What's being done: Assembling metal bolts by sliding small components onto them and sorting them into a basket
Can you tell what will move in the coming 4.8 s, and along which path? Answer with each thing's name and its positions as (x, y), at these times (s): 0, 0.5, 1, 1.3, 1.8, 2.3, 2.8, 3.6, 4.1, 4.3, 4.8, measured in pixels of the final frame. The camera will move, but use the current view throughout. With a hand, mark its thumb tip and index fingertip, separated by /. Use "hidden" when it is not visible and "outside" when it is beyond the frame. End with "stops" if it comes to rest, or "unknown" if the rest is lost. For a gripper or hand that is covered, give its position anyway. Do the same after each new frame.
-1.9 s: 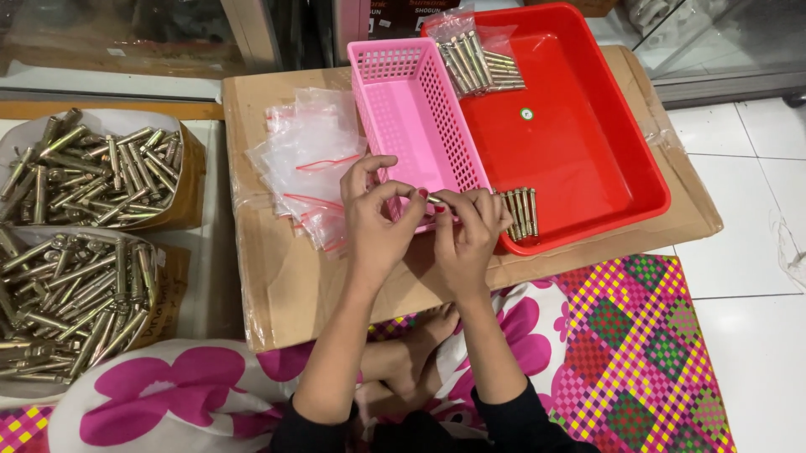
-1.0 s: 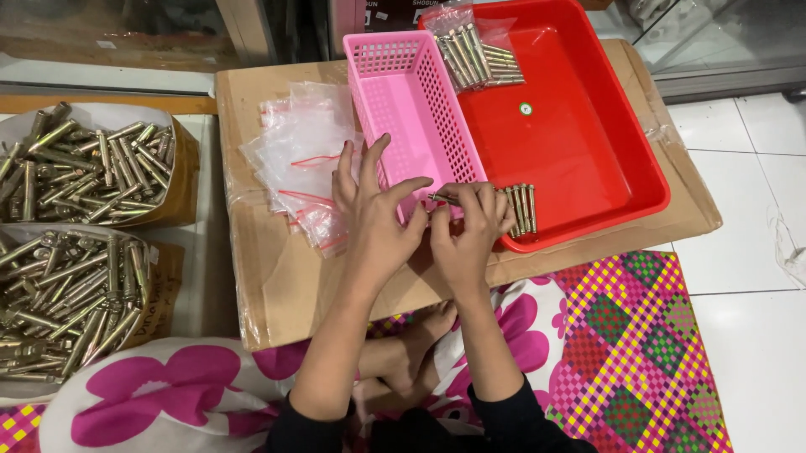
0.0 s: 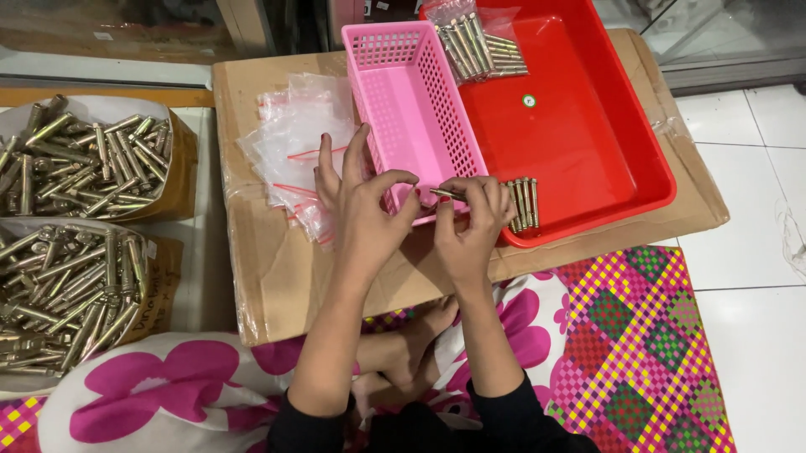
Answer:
brass-colored metal bolt: (453, 195) (444, 197) (446, 194) (443, 193) (457, 191) (457, 191) (462, 195) (498, 204) (459, 197) (454, 195) (442, 196)
short metal sleeve: hidden hidden hidden hidden hidden hidden (433, 194) (440, 191) (425, 181) (420, 176) (405, 165)
left hand: (417, 198)/(414, 186) (420, 205)/(418, 195) (429, 205)/(430, 185) (432, 202)/(431, 190) (419, 200)/(420, 193) (436, 203)/(439, 172) (442, 201)/(442, 187) (434, 202)/(438, 188) (422, 197)/(429, 185) (416, 193)/(423, 176) (386, 180)/(394, 156)
right hand: (443, 198)/(442, 189) (443, 202)/(438, 193) (442, 196)/(434, 184) (445, 197)/(440, 182) (460, 197)/(453, 181) (454, 197)/(451, 186) (475, 195)/(472, 186) (530, 212)/(535, 205) (456, 192)/(456, 182) (453, 193)/(453, 183) (480, 212)/(468, 198)

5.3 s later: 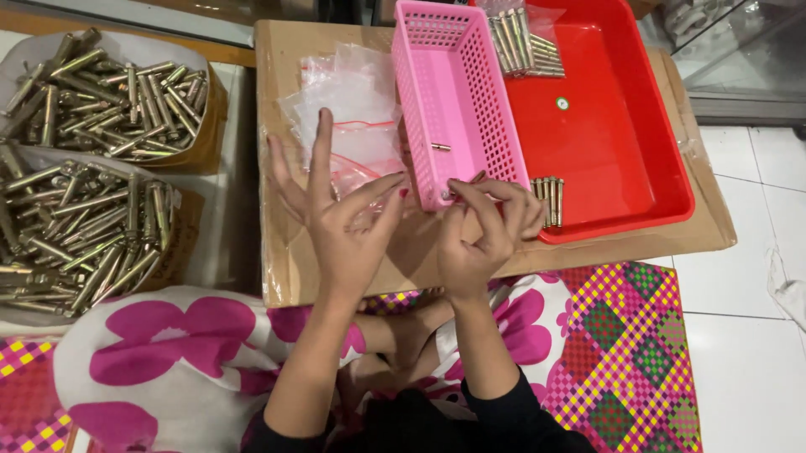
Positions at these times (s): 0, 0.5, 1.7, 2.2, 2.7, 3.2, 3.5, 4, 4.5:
brass-colored metal bolt with nut: hidden hidden hidden hidden (70, 180) (323, 120) (526, 136) (529, 166) (532, 166)
left hand: (401, 192)/(404, 183) (88, 252)/(7, 213) (66, 237)/(57, 245) (90, 218)/(49, 203) (61, 205)/(58, 200) (327, 148)/(334, 131) (504, 140)/(532, 115) (501, 164)/(514, 148) (512, 170)/(523, 142)
right hand: (457, 203)/(449, 185) (142, 222)/(138, 215) (98, 222)/(90, 226) (122, 181)/(108, 170) (97, 188)/(83, 170) (327, 173)/(323, 138) (530, 163)/(528, 144) (550, 171)/(530, 170) (546, 170)/(526, 172)

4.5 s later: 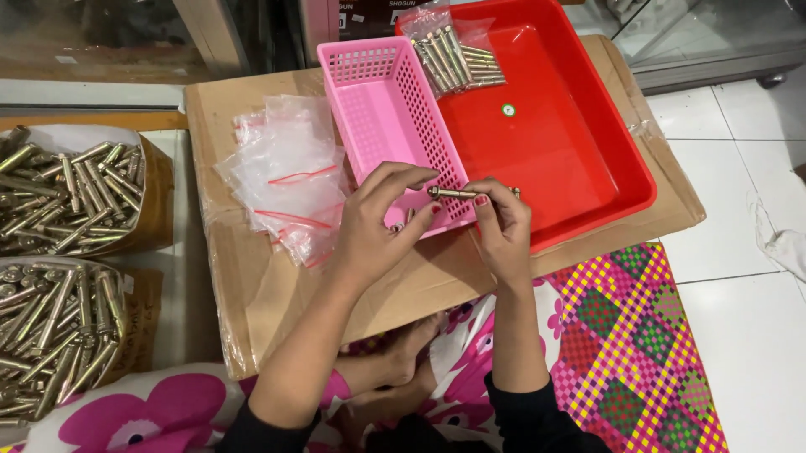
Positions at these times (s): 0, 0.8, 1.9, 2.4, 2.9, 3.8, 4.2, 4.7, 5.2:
brass-colored metal bolt with nut: (457, 194) (456, 194) (449, 192) (448, 194) (442, 198) (442, 196) (443, 196) (441, 201) (448, 196)
left hand: (434, 203)/(438, 174) (427, 197)/(428, 173) (421, 196)/(418, 177) (421, 198)/(418, 189) (416, 192)/(406, 207) (416, 187)/(405, 201) (417, 200)/(412, 200) (412, 197)/(404, 219) (416, 204)/(416, 202)

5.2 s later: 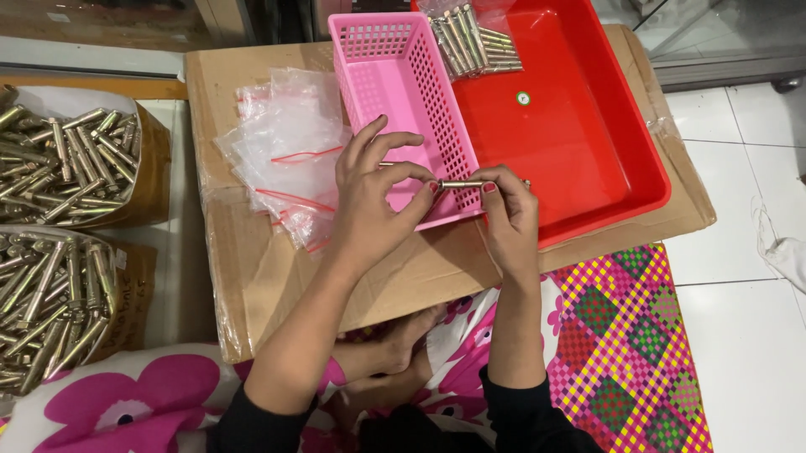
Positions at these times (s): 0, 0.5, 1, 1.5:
left hand: (429, 190)/(429, 188) (421, 197)/(416, 189) (442, 205)/(435, 192) (445, 212)/(428, 199)

